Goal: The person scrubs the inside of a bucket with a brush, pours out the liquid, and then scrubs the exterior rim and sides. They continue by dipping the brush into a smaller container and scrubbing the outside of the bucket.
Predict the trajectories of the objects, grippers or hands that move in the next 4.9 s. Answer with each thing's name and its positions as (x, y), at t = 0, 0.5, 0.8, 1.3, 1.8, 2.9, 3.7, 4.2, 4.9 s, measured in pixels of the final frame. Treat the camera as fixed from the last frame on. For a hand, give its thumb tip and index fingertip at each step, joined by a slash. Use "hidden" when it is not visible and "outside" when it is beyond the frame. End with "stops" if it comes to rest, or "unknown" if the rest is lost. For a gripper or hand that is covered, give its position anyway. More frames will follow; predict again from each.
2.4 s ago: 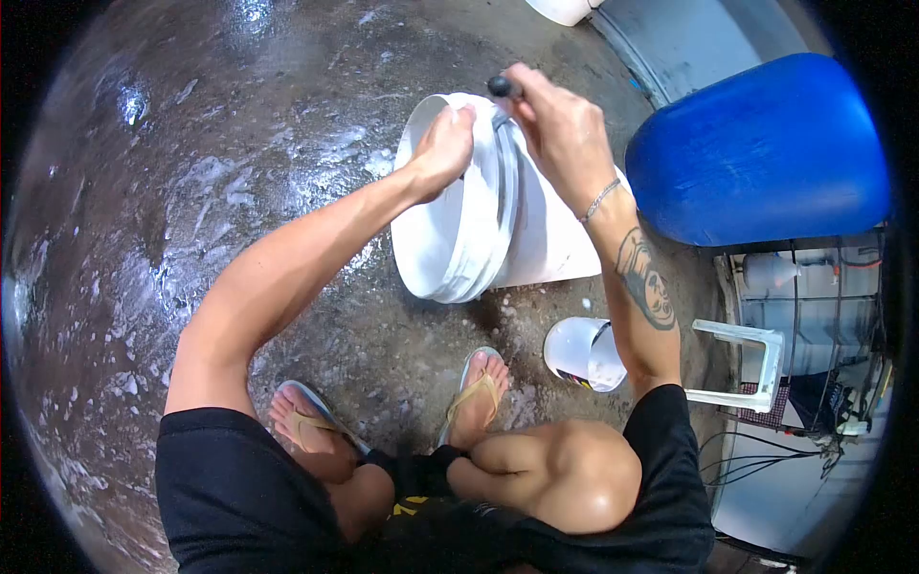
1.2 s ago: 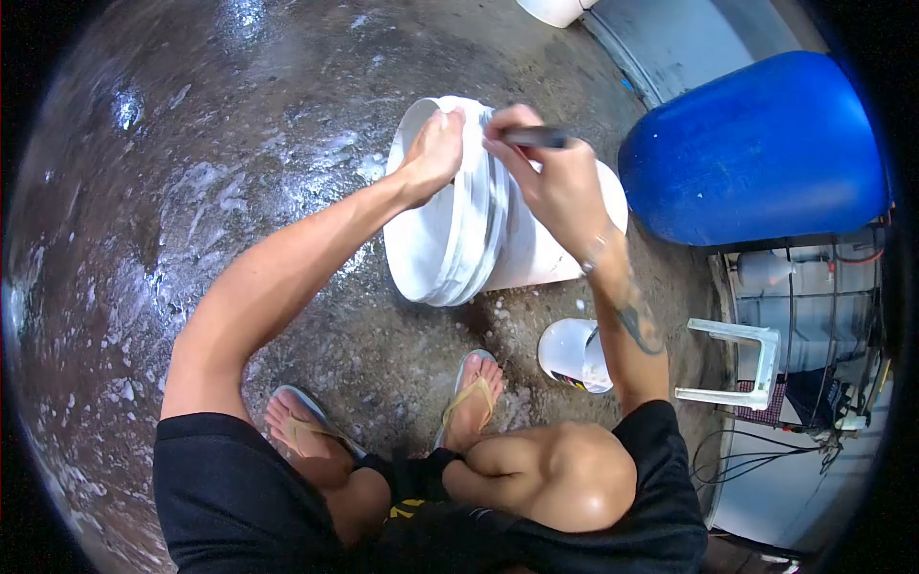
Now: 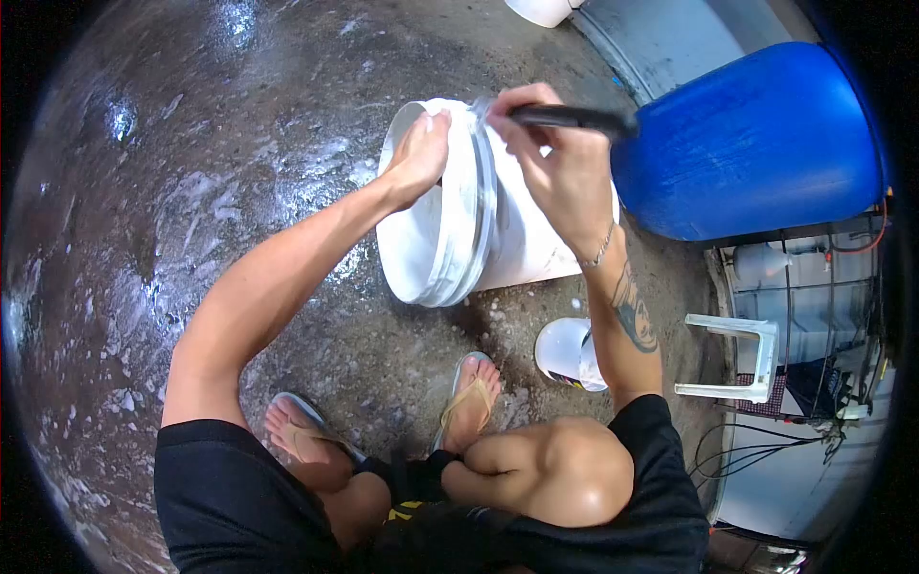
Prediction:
large white plastic bucket: (492, 205) (494, 207) (491, 208) (491, 207) (493, 206) (484, 210) (485, 211) (502, 264) (501, 195)
black-handled brush with red collar: (549, 116) (498, 131) (513, 137) (601, 127) (526, 116) (476, 134) (502, 160) (604, 111) (676, 160)
left hand: (447, 106)/(466, 131) (453, 109)/(467, 133) (439, 110)/(453, 122) (449, 114)/(434, 97) (445, 119)/(434, 111) (448, 123)/(435, 112) (446, 123)/(437, 112) (465, 241)/(445, 176) (490, 114)/(493, 120)
right hand: (499, 119)/(500, 107) (488, 126)/(484, 109) (492, 146)/(487, 128) (540, 117)/(542, 105) (492, 129)/(491, 110) (472, 123)/(468, 104) (482, 118)/(474, 94) (563, 131)/(569, 104) (623, 159)/(635, 136)

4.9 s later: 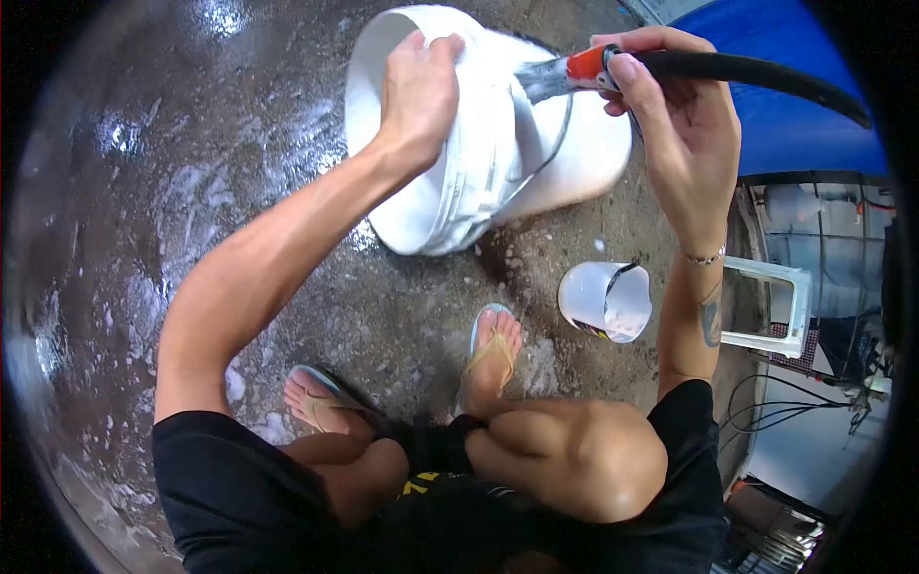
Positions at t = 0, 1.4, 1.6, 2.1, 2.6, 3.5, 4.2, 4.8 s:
large white plastic bucket: (485, 132) (432, 68) (435, 67) (432, 62) stops
black-handled brush with red collar: (689, 67) (538, 96) (502, 123) (511, 135) (552, 128) (489, 119) (504, 125) (552, 159)
left hand: (455, 43)/(465, 50) (416, 62)/(418, 69) (414, 60)/(414, 63) (391, 53)/(393, 52) (404, 57)/(410, 58) (391, 52)/(398, 52) (401, 56)/(407, 55) (390, 50)/(396, 52)
right hand: (617, 69)/(631, 40) (521, 126)/(530, 109) (486, 129)/(496, 109) (511, 138)/(506, 119) (512, 129)/(513, 101) (495, 129)/(498, 107) (500, 131)/(502, 114) (516, 133)/(518, 120)

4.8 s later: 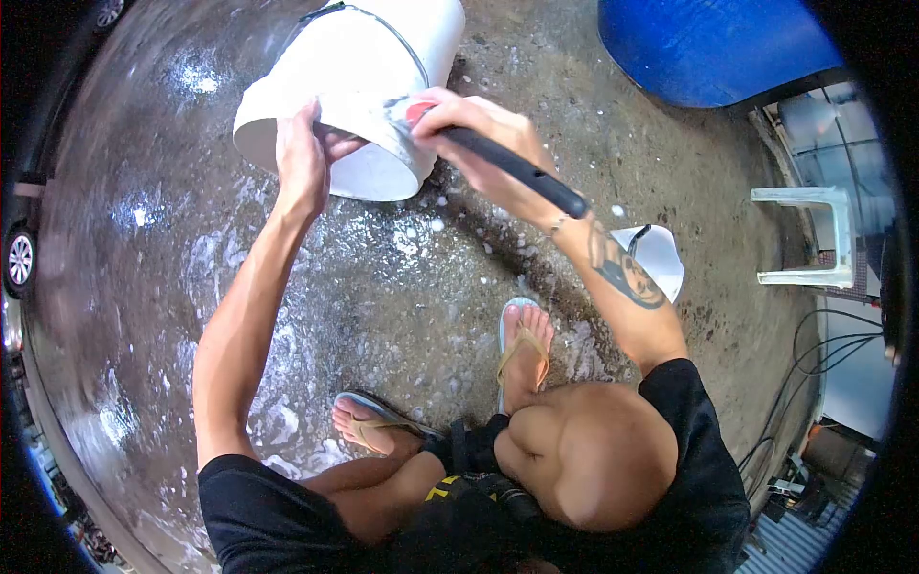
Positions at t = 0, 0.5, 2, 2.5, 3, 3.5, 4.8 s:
large white plastic bucket: (355, 89) (351, 89) (357, 91) (347, 117) (339, 96) (332, 131) (258, 164)
black-handled brush with red collar: (485, 149) (451, 139) (428, 139) (694, 220) (629, 269) (583, 262) (571, 256)
left hand: (312, 96)/(325, 91) (307, 97)/(320, 92) (320, 94)/(336, 93) (302, 109)/(288, 74) (239, 4)/(224, 10) (209, 46)/(203, 57) (133, 186)/(146, 198)
right hand: (441, 136)/(430, 124) (439, 148)/(437, 134) (456, 133)/(446, 119) (674, 228)/(672, 224) (532, 435)/(527, 423) (502, 455)/(496, 441) (485, 460)/(474, 446)

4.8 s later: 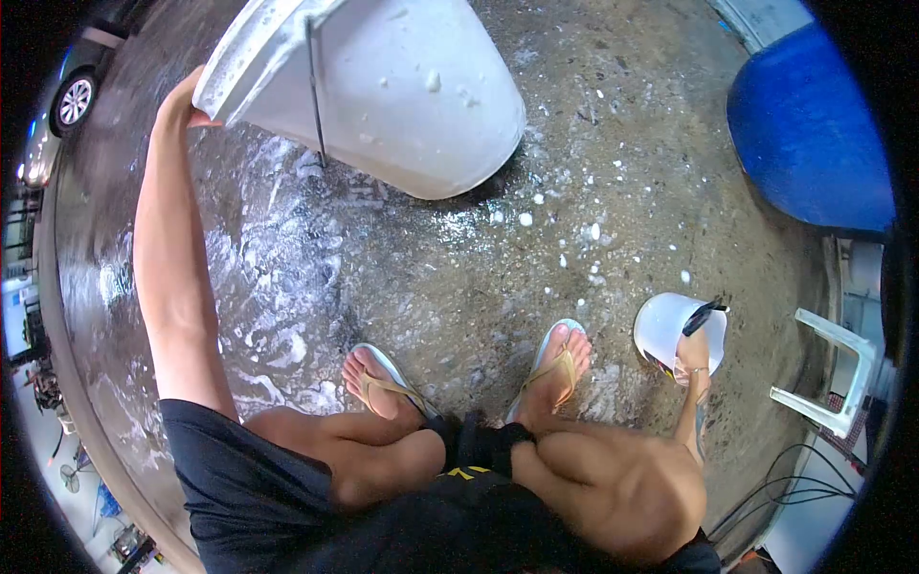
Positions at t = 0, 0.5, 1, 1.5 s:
large white plastic bucket: (373, 86) (351, 58) (377, 56) (479, 104)
left hand: (231, 56)/(239, 74) (159, 23)/(202, 16) (271, 6)/(228, 24) (391, 18)/(376, 36)
right hand: (543, 478)/(538, 462) (547, 478)/(548, 453) (553, 480)/(553, 450) (557, 461)/(559, 422)

